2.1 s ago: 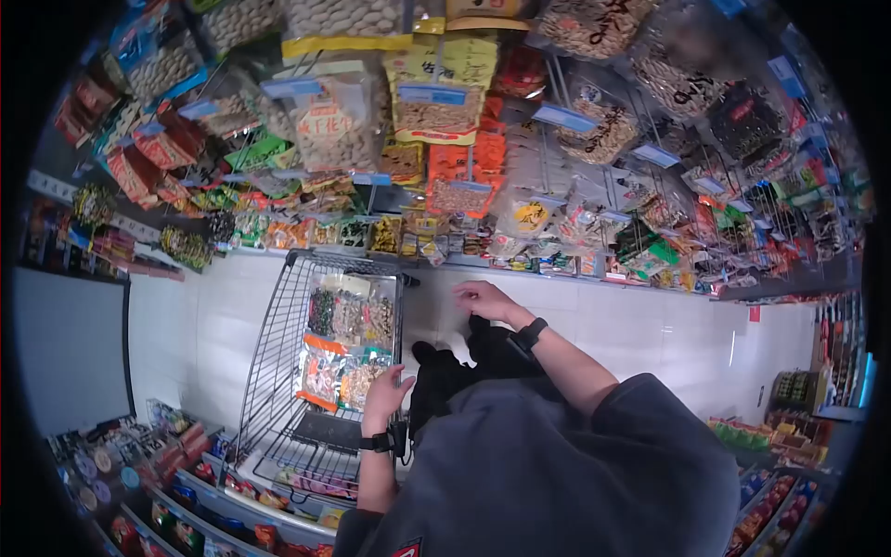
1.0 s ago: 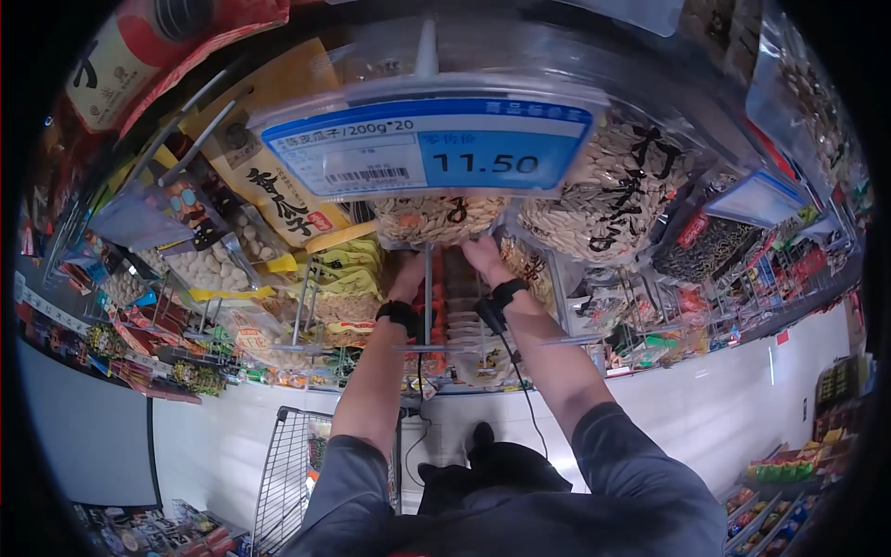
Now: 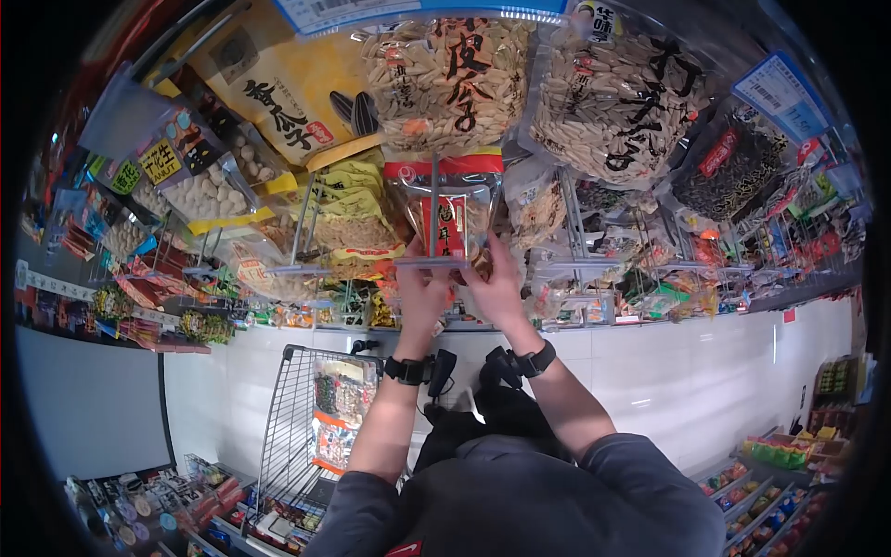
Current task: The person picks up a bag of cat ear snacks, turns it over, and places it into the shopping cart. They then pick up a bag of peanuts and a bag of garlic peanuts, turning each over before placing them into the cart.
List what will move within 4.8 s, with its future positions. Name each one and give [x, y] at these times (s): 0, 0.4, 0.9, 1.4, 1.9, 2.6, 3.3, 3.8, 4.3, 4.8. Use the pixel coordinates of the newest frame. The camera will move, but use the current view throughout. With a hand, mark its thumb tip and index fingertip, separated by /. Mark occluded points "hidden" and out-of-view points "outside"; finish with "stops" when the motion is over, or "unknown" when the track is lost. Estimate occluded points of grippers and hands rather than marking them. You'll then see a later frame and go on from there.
red and yellow bag of cat ear snacks: [445, 216] [441, 277] [424, 377] [422, 408] [451, 415] [456, 433] [441, 421] [440, 421] [425, 418] [428, 417]
left hand: [446, 267]/[429, 240] [424, 314]/[413, 291] [419, 414]/[415, 379] [417, 439]/[408, 405] [434, 464]/[403, 421] [434, 487]/[425, 433] [393, 465]/[389, 442] [432, 477]/[410, 429] [402, 479]/[406, 421] [413, 446]/[417, 417]
right hand: [467, 267]/[489, 232] [460, 323]/[478, 283] [445, 416]/[444, 389] [441, 445]/[440, 416] [462, 450]/[466, 420] [469, 461]/[457, 426] [456, 458]/[483, 408] [444, 463]/[457, 418] [475, 432]/[483, 402] [456, 450]/[465, 411]

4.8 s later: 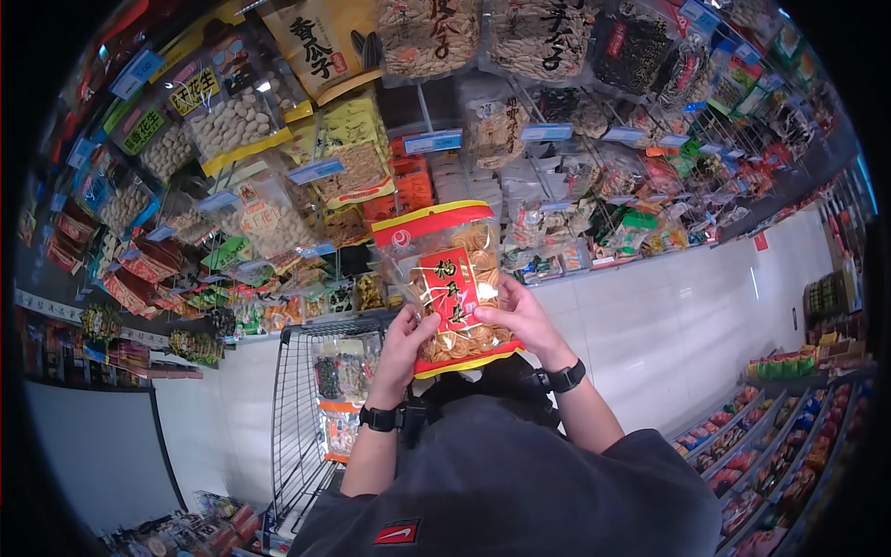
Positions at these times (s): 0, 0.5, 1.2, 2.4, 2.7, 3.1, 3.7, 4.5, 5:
red and yellow bag of cat ear snacks: [447, 288] [458, 308] [461, 310] [447, 264] [458, 266] [471, 268] [464, 347] [362, 518] [279, 513]
left hand: [438, 318]/[435, 298] [436, 323]/[427, 296] [433, 327]/[423, 297] [381, 298]/[417, 293] [385, 292]/[424, 284] [459, 309]/[443, 285] [463, 376]/[445, 378] [387, 539]/[370, 521] [302, 540]/[296, 528]
right hand: [481, 311]/[480, 278] [483, 322]/[481, 282] [480, 326]/[487, 278] [518, 263]/[492, 279] [521, 253]/[490, 267] [509, 269]/[489, 246] [481, 319]/[462, 312] [395, 504]/[374, 484] [284, 458]/[277, 448]

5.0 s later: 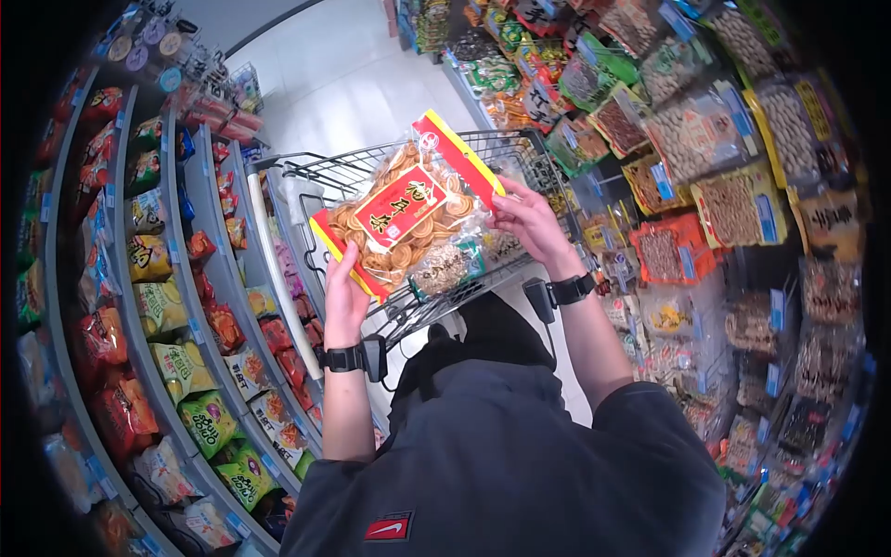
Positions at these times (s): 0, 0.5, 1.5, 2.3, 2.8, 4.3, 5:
red and yellow bag of cat ear snacks: [404, 206] [426, 201] [435, 207] [440, 162] stops
wire shopping cart: [383, 237] [383, 237] [383, 237] [383, 237] [428, 224] [453, 204] [434, 182]
left hand: [354, 244]/[357, 225] [405, 217]/[394, 218] [424, 235]/[404, 218] [450, 250]/[439, 242] [457, 315]/[472, 299] [454, 282]/[448, 277] [436, 256]/[436, 250]
right hand: [500, 201]/[490, 182] [465, 212]/[462, 211] [471, 230]/[467, 229] [491, 253]/[488, 251] [541, 287]/[542, 283] [710, 268]/[711, 260] [672, 227]/[668, 221]

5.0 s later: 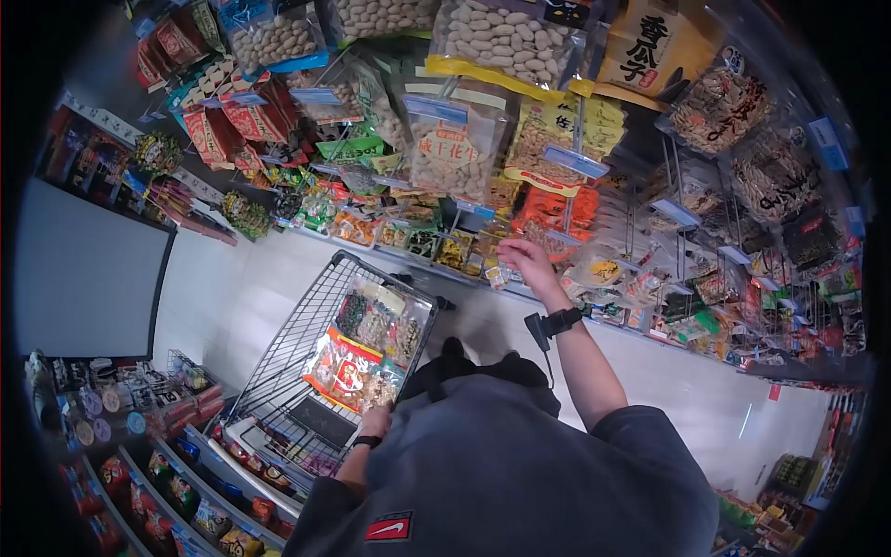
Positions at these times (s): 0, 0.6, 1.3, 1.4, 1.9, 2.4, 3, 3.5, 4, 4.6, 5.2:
yellow bag of shelled peanuts: [554, 149] [554, 149] [557, 148] [556, 147] [560, 174] [551, 221] [536, 237] [543, 251] [528, 242] [551, 246] [528, 247]
wire shopping cart: [338, 373] [322, 361] [322, 333] stops
left hand: [388, 416]/[385, 410] [365, 400]/[362, 391] [563, 198]/[547, 161] [565, 191]/[552, 161] [564, 192]/[548, 160] [530, 235]/[528, 222] [521, 256]/[520, 240] [540, 279]/[531, 244] [513, 256]/[515, 249] [512, 257]/[506, 229] [526, 266]/[532, 254]
right hand: [506, 249]/[499, 244] [521, 257]/[514, 249] [590, 190]/[600, 174] [590, 189]/[598, 174] [582, 198]/[583, 194] [590, 246]/[581, 242] [564, 262]/[556, 251] [552, 275]/[546, 256] [580, 262]/[600, 241] [567, 269]/[560, 258] [546, 285]/[545, 260]

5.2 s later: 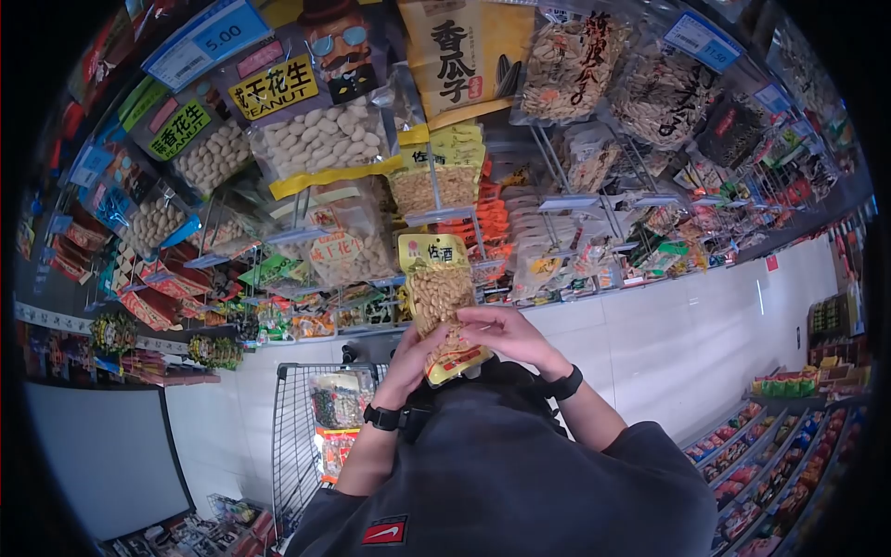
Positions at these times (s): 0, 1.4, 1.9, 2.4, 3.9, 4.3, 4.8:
yellow bag of shelled peanuts: [443, 304] [452, 323] [445, 292] [450, 290] [426, 369] [356, 444] [294, 527]
left hand: [443, 329]/[448, 310] [425, 328]/[417, 307] [414, 317]/[401, 305] [381, 301]/[402, 291] [423, 395]/[412, 386] [365, 463]/[359, 456] [332, 525]/[320, 512]
right hand: [468, 337]/[461, 311] [483, 326]/[480, 298] [481, 308]/[480, 282] [519, 278]/[493, 276] [460, 345]/[462, 330] [403, 391]/[398, 368] [331, 496]/[321, 481]

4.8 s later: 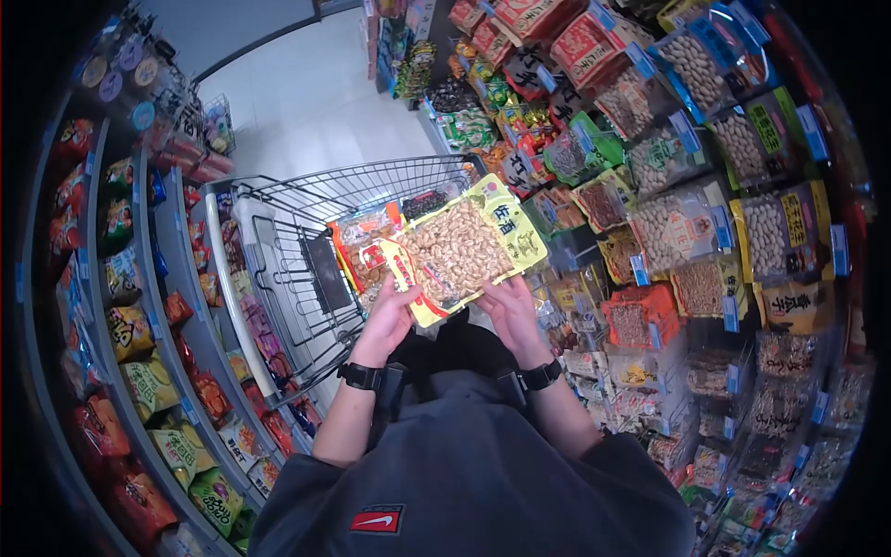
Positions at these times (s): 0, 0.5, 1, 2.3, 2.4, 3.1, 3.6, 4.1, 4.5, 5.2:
yellow bag of shelled peanuts: [459, 251] [379, 228] [369, 203] [398, 197] [398, 197] [398, 197] [398, 197] [398, 197] hidden hidden
clear bag of in-shell peanuts with orange lettering: [675, 230] [675, 230] [675, 230] [675, 230] [675, 230] [675, 230] [675, 230] [674, 236] [678, 243] [653, 254]
wire shopping cart: [355, 262] [355, 262] [355, 262] [390, 233] [386, 233] [416, 206] [418, 192] [677, 170] stops
left hand: [417, 288]/[411, 262] [357, 255]/[351, 246] [350, 243]/[344, 238] [427, 309]/[428, 300] [427, 307]/[428, 298] [413, 274]/[410, 265] [431, 249]/[415, 235] [656, 222]/[657, 202] [660, 233]/[662, 217] [651, 245]/[653, 238]
right hand: [492, 283]/[494, 262] [437, 234]/[437, 223] [403, 223]/[403, 218] [476, 294]/[479, 283] [491, 300]/[494, 290] [621, 286]/[622, 282] [673, 273]/[680, 275] [681, 263]/[684, 264] [694, 278]/[690, 276] [655, 277]/[658, 270]

